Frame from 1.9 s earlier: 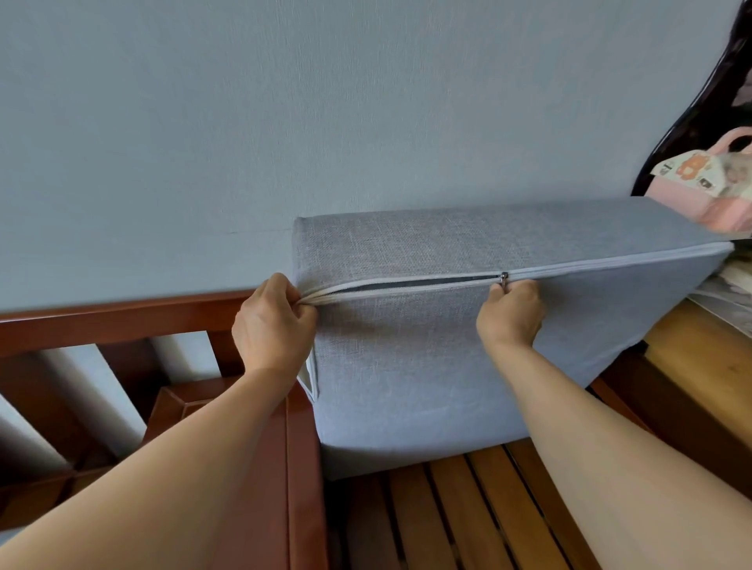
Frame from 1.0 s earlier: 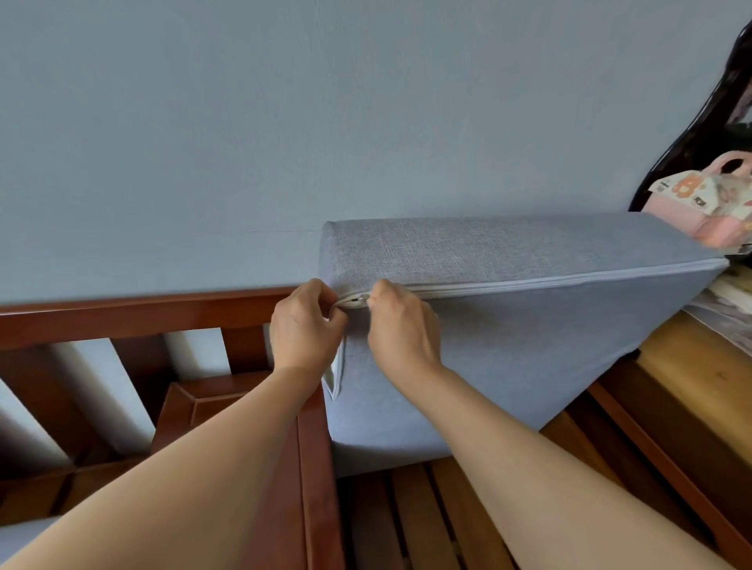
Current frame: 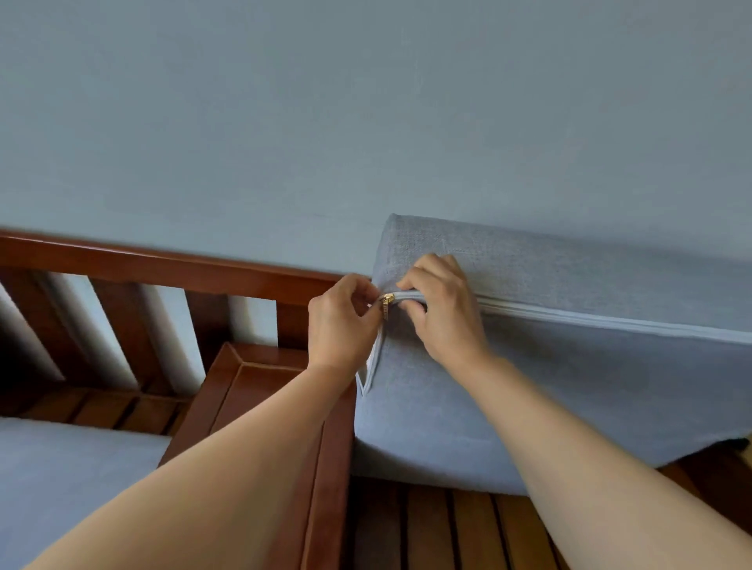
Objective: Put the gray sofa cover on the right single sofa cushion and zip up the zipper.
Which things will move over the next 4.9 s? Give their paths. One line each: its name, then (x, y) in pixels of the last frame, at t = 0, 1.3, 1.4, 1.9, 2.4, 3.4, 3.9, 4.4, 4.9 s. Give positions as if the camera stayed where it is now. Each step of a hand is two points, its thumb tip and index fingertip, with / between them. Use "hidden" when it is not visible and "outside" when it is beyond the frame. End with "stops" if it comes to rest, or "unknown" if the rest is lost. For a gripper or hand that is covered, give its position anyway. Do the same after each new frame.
gray covered seat cushion: (541, 353) (507, 372) (502, 369) (492, 366) (482, 350) (585, 349) (624, 361) (708, 489) outside
left hand: (382, 299)/(378, 300) (365, 348)/(372, 362) (365, 351)/(372, 368) (364, 360)/(368, 378) (358, 388)/(362, 403) (492, 316)/(488, 267) (555, 370)/(553, 302) outside/(625, 509) outside
right hand: (402, 303)/(404, 294) (395, 323)/(380, 312) (399, 325)/(380, 308) (386, 351)/(375, 328) (384, 370)/(371, 345) (530, 334)/(545, 280) (604, 378)/(614, 312) outside/(748, 468) outside

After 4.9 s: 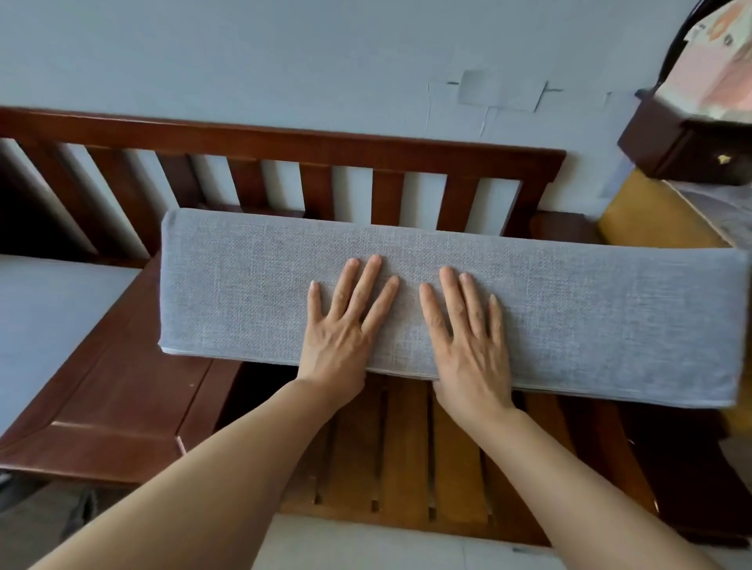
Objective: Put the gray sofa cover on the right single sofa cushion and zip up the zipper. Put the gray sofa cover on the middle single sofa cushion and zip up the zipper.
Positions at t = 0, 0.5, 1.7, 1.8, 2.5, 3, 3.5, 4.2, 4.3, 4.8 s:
gray covered seat cushion: (441, 306) (425, 384) (411, 407) (411, 406) (405, 409) (408, 402) (405, 380) stops
left hand: (364, 346)/(391, 272) (348, 444)/(387, 407) (375, 515)/(375, 447) (371, 515)/(372, 454) (364, 523)/(386, 479) (365, 520)/(392, 466) outside/(362, 493) outside outside outside
right hand: (444, 365)/(432, 281) (434, 450)/(424, 411) (422, 513)/(427, 453) (424, 503)/(423, 455) (420, 531)/(411, 486) (422, 528)/(410, 477) outside/(422, 492) outside/(289, 555) outside/(215, 560) outside

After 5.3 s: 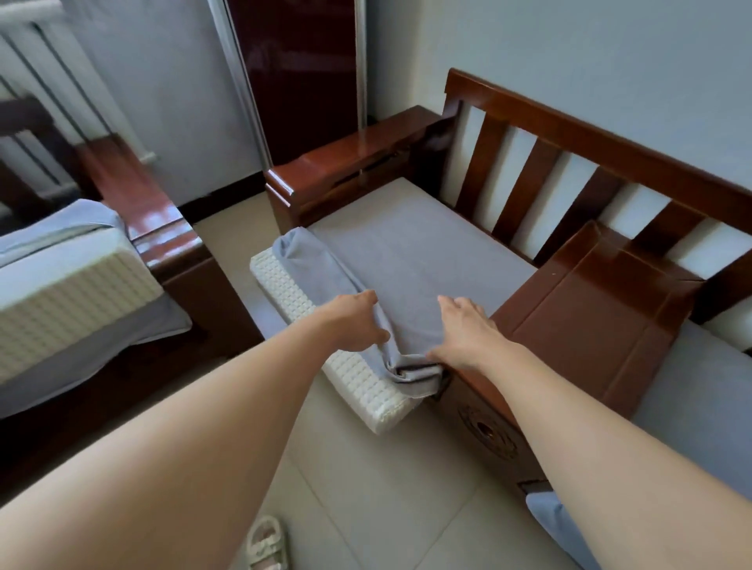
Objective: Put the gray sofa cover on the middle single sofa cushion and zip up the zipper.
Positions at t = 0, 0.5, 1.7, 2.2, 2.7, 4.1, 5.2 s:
gray fabric cushion cover: (394, 264) (394, 264) (394, 264) (385, 278) (363, 285) (386, 321) (378, 315)
left hand: (387, 330)/(372, 297) (297, 254)/(302, 232) (312, 315)/(329, 304) (343, 313)/(351, 314) (313, 357)/(315, 345) (355, 416)/(358, 414) (324, 385)/(324, 383)
right hand: (424, 349)/(442, 299) (325, 274)/(356, 251) (322, 338)/(345, 319) (360, 335)/(363, 336) (321, 365)/(329, 367) (380, 432)/(369, 433) (341, 395)/(336, 396)

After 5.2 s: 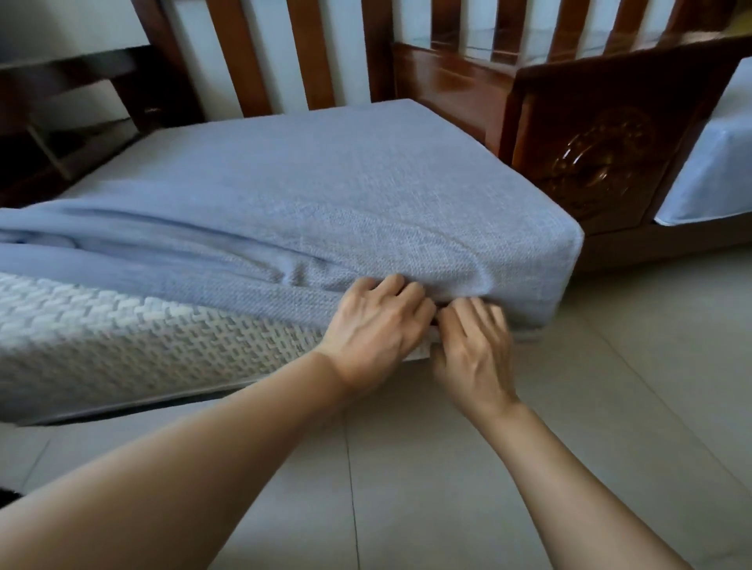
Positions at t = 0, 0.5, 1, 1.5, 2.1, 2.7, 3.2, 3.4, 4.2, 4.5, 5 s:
cream woven seat cushion: (270, 259) (270, 259) (270, 259) (307, 253) (309, 253) (295, 201) (286, 118) (283, 56) outside outside outside
gray fabric cushion cover: (329, 217) (298, 220) (232, 243) (269, 245) (293, 241) (284, 151) outside outside outside outside outside
left hand: (417, 318)/(405, 327) (106, 321)/(116, 331) (50, 350)/(62, 368) (211, 393)/(213, 350) (232, 352)/(245, 325) (196, 269)/(189, 213) outside outside outside outside outside
right hand: (445, 323)/(443, 331) (239, 333)/(237, 348) (140, 354)/(143, 378) (288, 371)/(267, 342) (325, 325)/(286, 313) (300, 226)/(249, 197) outside outside outside outside outside

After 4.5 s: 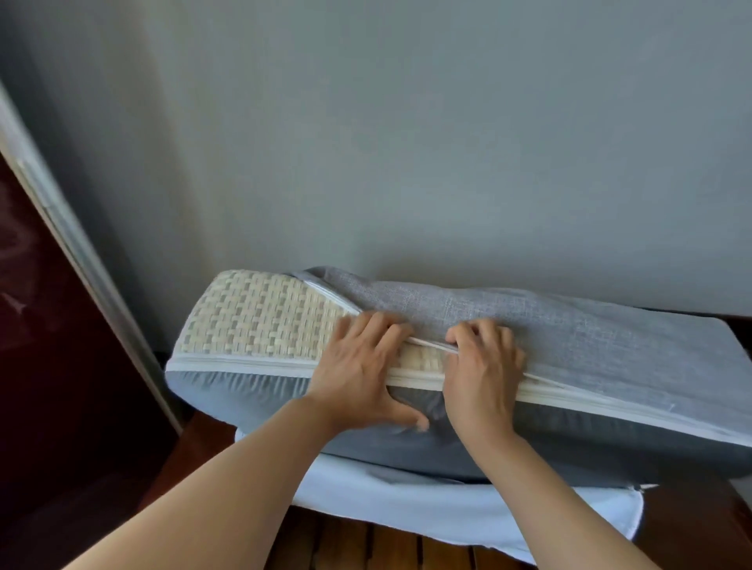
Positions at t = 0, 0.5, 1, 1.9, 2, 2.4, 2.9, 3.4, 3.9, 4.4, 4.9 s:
cream woven seat cushion: (452, 382) (442, 363) (438, 348) (401, 332) (396, 333) (369, 322) (369, 329) (378, 325) (366, 343) (370, 356) (403, 350)
gray fabric cushion cover: (541, 341) (452, 278) (421, 247) (360, 225) (355, 225) (307, 224) (323, 240) (344, 245) (329, 266) (337, 281) (388, 277)
left hand: (432, 416)/(404, 334) (341, 266)/(335, 256) (327, 232)/(316, 235) (295, 228)/(297, 236) (294, 225)/(292, 236) (268, 223)/(264, 234) (233, 245)/(246, 244) (217, 261)/(228, 259) (224, 290)/(215, 291) (248, 330)/(220, 309) (308, 349)/(290, 305)
right hand: (458, 359)/(450, 348) (373, 278)/(369, 273) (357, 251)/(357, 248) (334, 237)/(329, 233) (319, 228)/(322, 229) (284, 227)/(285, 236) (299, 255)/(287, 244) (286, 252)/(279, 255) (248, 343)/(267, 295) (284, 336)/(268, 329) (406, 316)/(414, 312)

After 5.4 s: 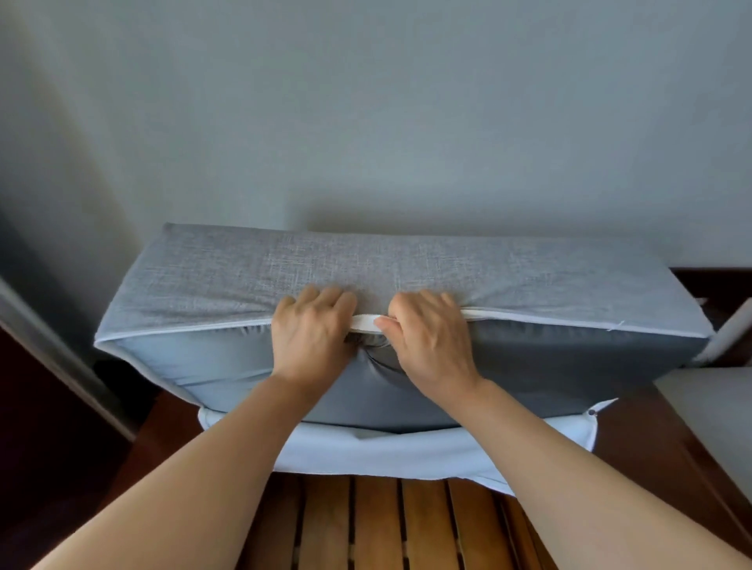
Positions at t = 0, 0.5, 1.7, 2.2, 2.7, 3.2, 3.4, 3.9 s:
cream woven seat cushion: (399, 347) (373, 348) (484, 329) (459, 334) stops
gray fabric cushion cover: (399, 276) (393, 277) (525, 259) (540, 270) (540, 270) (545, 272) (551, 280) (537, 275)
left hand: (331, 350)/(334, 329) (510, 356)/(505, 315) (600, 314)/(607, 290) (554, 386)/(588, 342) (531, 422)/(565, 387) (546, 451)/(559, 408) (578, 471)/(584, 419) (642, 438)/(639, 393)
right hand: (380, 313)/(402, 323) (612, 323)/(613, 318) (672, 304)/(691, 312) (618, 363)/(651, 318) (588, 428)/(587, 390) (601, 433)/(599, 446) (617, 429)/(640, 443) (652, 383)/(661, 392)

